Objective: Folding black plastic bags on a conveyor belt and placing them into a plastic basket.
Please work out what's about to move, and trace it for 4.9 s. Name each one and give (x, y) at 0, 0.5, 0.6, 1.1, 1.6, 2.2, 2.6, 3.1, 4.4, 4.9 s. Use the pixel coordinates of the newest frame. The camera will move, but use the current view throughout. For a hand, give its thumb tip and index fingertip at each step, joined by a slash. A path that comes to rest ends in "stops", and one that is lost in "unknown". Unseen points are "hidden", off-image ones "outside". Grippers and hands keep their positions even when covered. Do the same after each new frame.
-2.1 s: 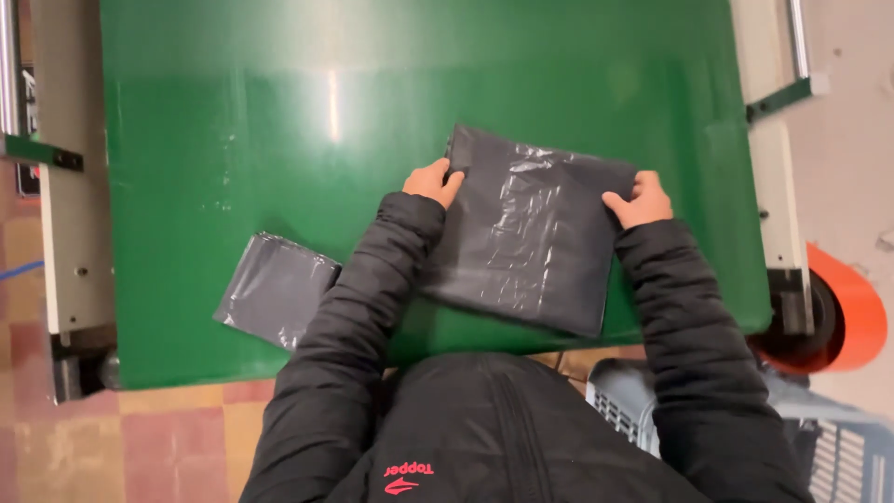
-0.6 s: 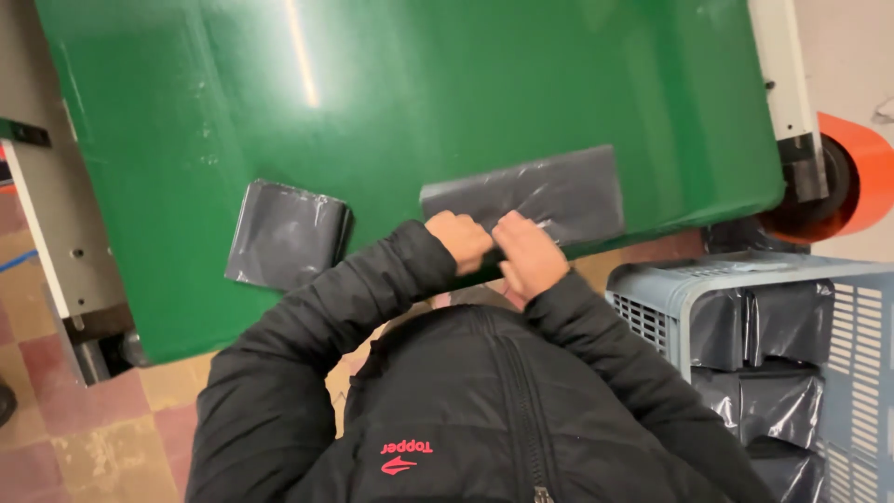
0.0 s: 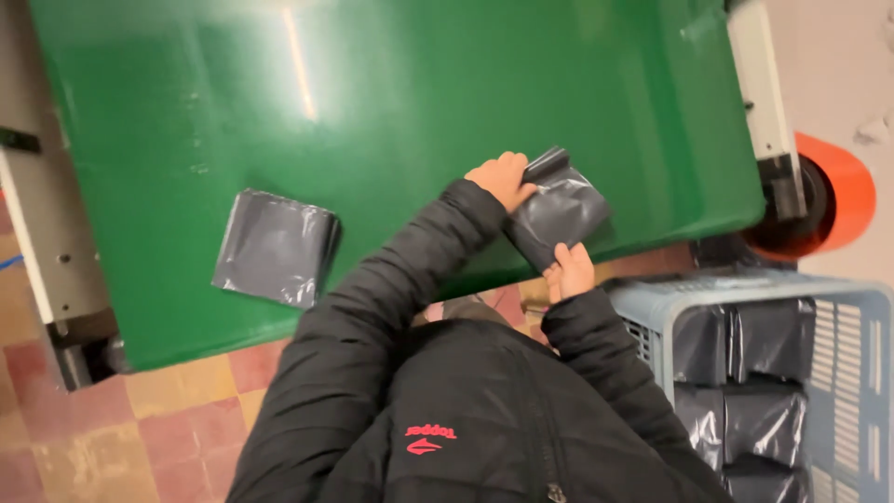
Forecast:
black plastic bag: (277, 249) (277, 249) (277, 249) (280, 291) (303, 315) (530, 279) (811, 353) (692, 332) hidden hidden
black plastic bag: (559, 210) (411, 228) (303, 231) (278, 263) (305, 305) (530, 275) (812, 351) (693, 330) hidden hidden
black plastic bag: hidden hidden hidden hidden hidden hidden hidden hidden (238, 133) (256, 119)
left hand: (537, 186)/(521, 175) (363, 240)/(346, 221) (257, 237)/(240, 225) (250, 248)/(215, 235) (285, 314)/(266, 298) (366, 292)/(342, 296) (359, 237)/(354, 261) (383, 255)/(372, 278) (286, 267)/(250, 231) (247, 294)/(249, 272)
right hand: (558, 243)/(560, 240) (422, 250)/(423, 223) (347, 256)/(348, 233) (291, 287)/(309, 249) (313, 298)/(290, 232) (562, 291)/(580, 260) (812, 365)/(816, 362) (699, 349)/(711, 344) (413, 306)/(396, 269) (365, 274)/(338, 253)

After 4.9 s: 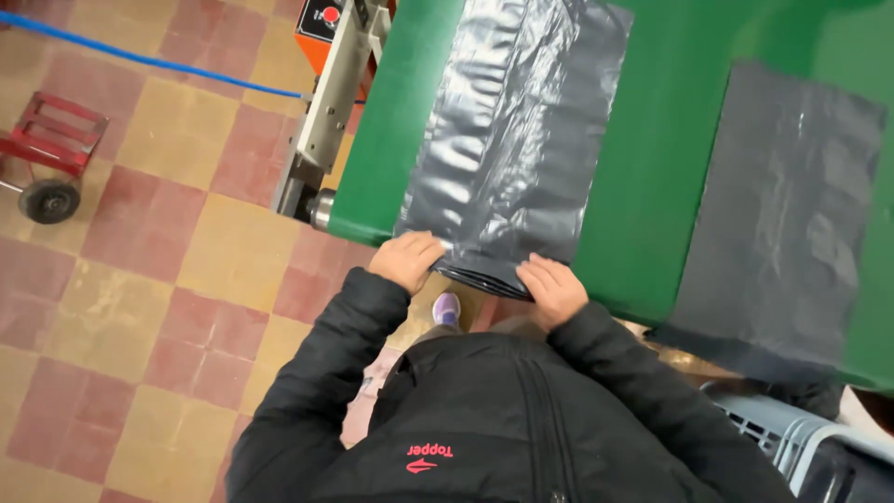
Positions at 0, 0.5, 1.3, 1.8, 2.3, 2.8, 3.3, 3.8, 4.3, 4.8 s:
black plastic bag: (514, 140) (500, 137) (504, 134) (485, 154) (469, 165) (463, 164) (457, 145) (485, 157) (455, 171) (455, 171)
black plastic bag: (779, 224) (779, 224) (779, 224) (779, 224) (779, 224) (779, 224) (779, 224) (779, 224) (737, 186) (787, 183)
left hand: (430, 269)/(442, 253) (428, 74)/(436, 72) (510, 120)/(510, 96) (388, 93)/(427, 109) (469, 163)/(469, 122) (407, 203)/(408, 190) (397, 192)/(399, 186) (450, 132)/(433, 134) (540, 228)/(564, 192) (692, 294)/(720, 293)
right hand: (531, 297)/(522, 270) (584, 117)/(589, 106) (563, 99)/(568, 86) (527, 176)/(524, 165) (452, 148)/(471, 113) (454, 203)/(461, 164) (416, 206)/(412, 170) (498, 181)/(489, 170) (652, 305)/(630, 291) (676, 355)/(699, 341)

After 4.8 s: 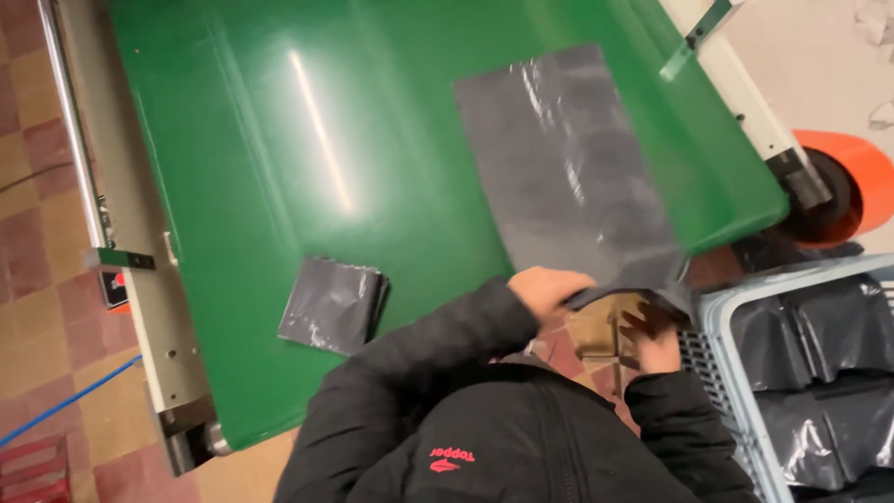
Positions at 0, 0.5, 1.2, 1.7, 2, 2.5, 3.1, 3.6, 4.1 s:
black plastic bag: (332, 306) (332, 306) (332, 306) (332, 306) (332, 306) (332, 306) (332, 306) (332, 306) (333, 368)
black plastic bag: (570, 175) (551, 178) (544, 159) (560, 201) (571, 209) (588, 204) (519, 271) (311, 319) (333, 382)
left hand: (572, 305)/(593, 289) (478, 135)/(471, 134) (549, 179)/(541, 151) (454, 196)/(474, 184) (502, 259)/(505, 237) (553, 187)/(545, 203) (488, 278)/(483, 266) (300, 303)/(274, 295) (321, 357)/(307, 346)
right hand: (627, 327)/(637, 303) (623, 136)/(627, 114) (586, 98)/(586, 86) (619, 230)/(610, 223) (601, 244)/(594, 228) (599, 241)/(592, 232) (549, 271)/(550, 253) (355, 315)/(357, 293) (347, 374)/(355, 310)

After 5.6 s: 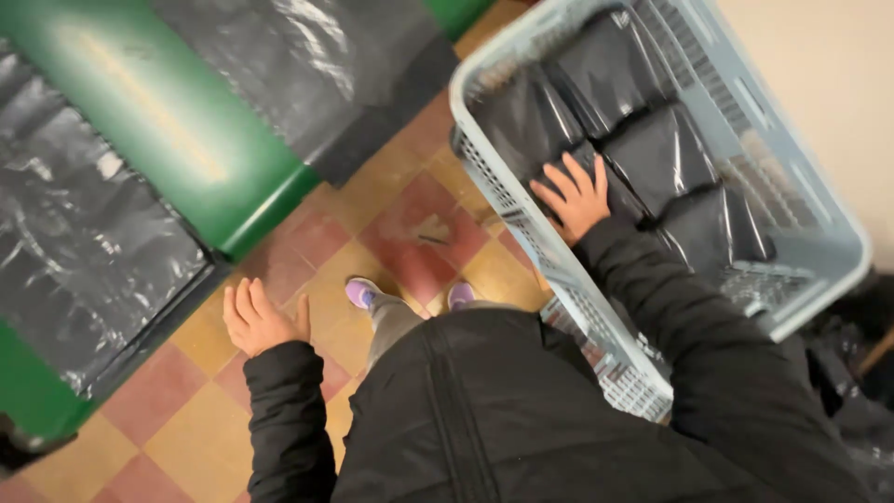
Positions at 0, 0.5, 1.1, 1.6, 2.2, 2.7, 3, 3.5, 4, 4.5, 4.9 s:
black plastic bag: (77, 231) (110, 259) (92, 266) (95, 245) (166, 207) (177, 234) (183, 249) (180, 259) (209, 286) (202, 248) (223, 291)
black plastic bag: (314, 63) (314, 63) (314, 63) (314, 63) (314, 63) (314, 63) (314, 63) (314, 63) (314, 63) (314, 63) (318, 89)
left hand: (302, 296)/(255, 280) (257, 349)/(193, 342) (204, 381)/(200, 373) (40, 336)/(39, 332) (50, 258)/(40, 264) (43, 270)/(98, 230) (39, 322)/(64, 297) (128, 334)/(54, 314) (130, 377)/(158, 369) (66, 341)/(67, 347) (161, 355)/(104, 336)
right hand: (543, 213)/(541, 181) (622, 210)/(618, 181) (263, 325)/(223, 322) (177, 216)/(173, 212) (112, 129)/(86, 99) (89, 203)/(66, 206) (153, 273)/(130, 276) (146, 286)/(95, 243) (180, 378)/(147, 383) (177, 290)/(187, 291) (394, 241)/(382, 244)

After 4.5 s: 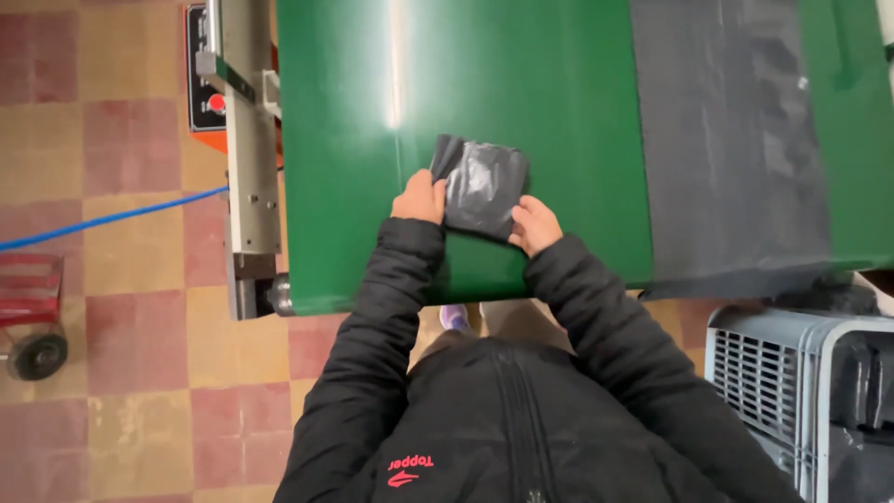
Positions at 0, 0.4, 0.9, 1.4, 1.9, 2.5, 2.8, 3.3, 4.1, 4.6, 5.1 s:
black plastic bag: (479, 186) (451, 226) (451, 226) (451, 226) (451, 226) (451, 226) (451, 226) (451, 226) (451, 226) (451, 226) (560, 220)
black plastic bag: (729, 140) (743, 166) (776, 163) (716, 159) (718, 157) (743, 176) (755, 180) (806, 195) (816, 242) (535, 202) (559, 216)
left hand: (443, 181)/(429, 185) (546, 250)/(550, 208) (771, 274)/(786, 259) (693, 90)/(684, 91) (700, 99)/(691, 93) (656, 105)/(687, 119) (711, 199)/(724, 159) (778, 232)/(766, 230) (830, 230)/(815, 214) (507, 197)/(485, 190) (534, 229)/(520, 208)
right hand: (514, 207)/(517, 213) (692, 298)/(668, 293) (788, 321)/(820, 297) (871, 96)/(881, 78) (819, 95)/(840, 68) (854, 191)/(857, 180) (824, 216)/(824, 207) (777, 243)/(776, 219) (839, 244)/(824, 230) (560, 214)/(565, 197) (558, 236)/(566, 181)

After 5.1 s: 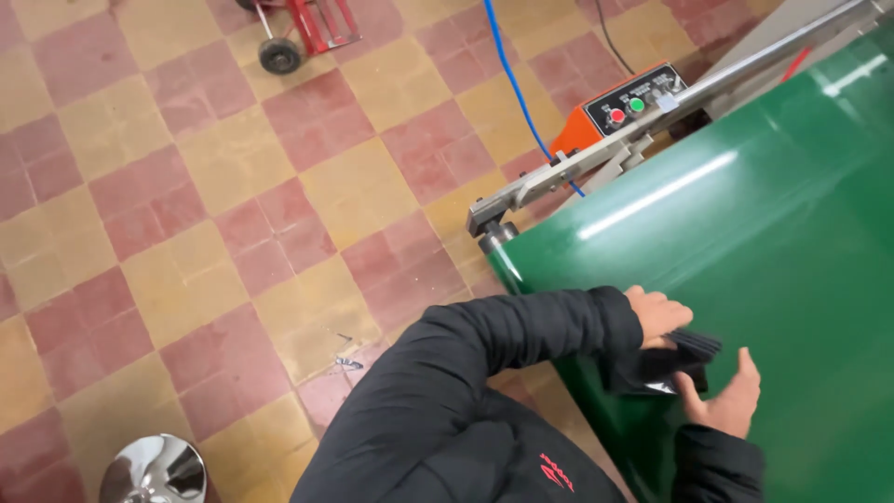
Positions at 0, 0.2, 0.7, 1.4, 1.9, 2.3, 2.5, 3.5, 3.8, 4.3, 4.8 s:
black plastic bag: (657, 366) (661, 395) (702, 476) outside hidden hidden hidden hidden hidden hidden hidden
black plastic bag: (662, 363) (668, 394) (716, 489) outside hidden hidden hidden hidden hidden hidden hidden
black plastic bag: hidden hidden hidden (835, 248) (723, 197) (728, 197) (731, 195) (728, 214) (738, 216) stops
left hand: (671, 346)/(680, 323) (670, 390)/(686, 370) (735, 481)/(782, 480) (635, 441)/(623, 424) (592, 310)/(634, 279) (603, 261)/(623, 254) (596, 249)/(608, 246) (646, 182)/(634, 171) (729, 219)/(748, 194) (654, 133)/(671, 173) (631, 217)/(663, 204)
right hand: (679, 371)/(742, 348) (664, 396)/(692, 363) (688, 500)/(714, 484) outside outside (626, 320)/(647, 290) (652, 327)/(650, 308) (774, 233)/(793, 224) (759, 241)/(777, 235) (756, 268)/(762, 263) (691, 273)/(708, 248)

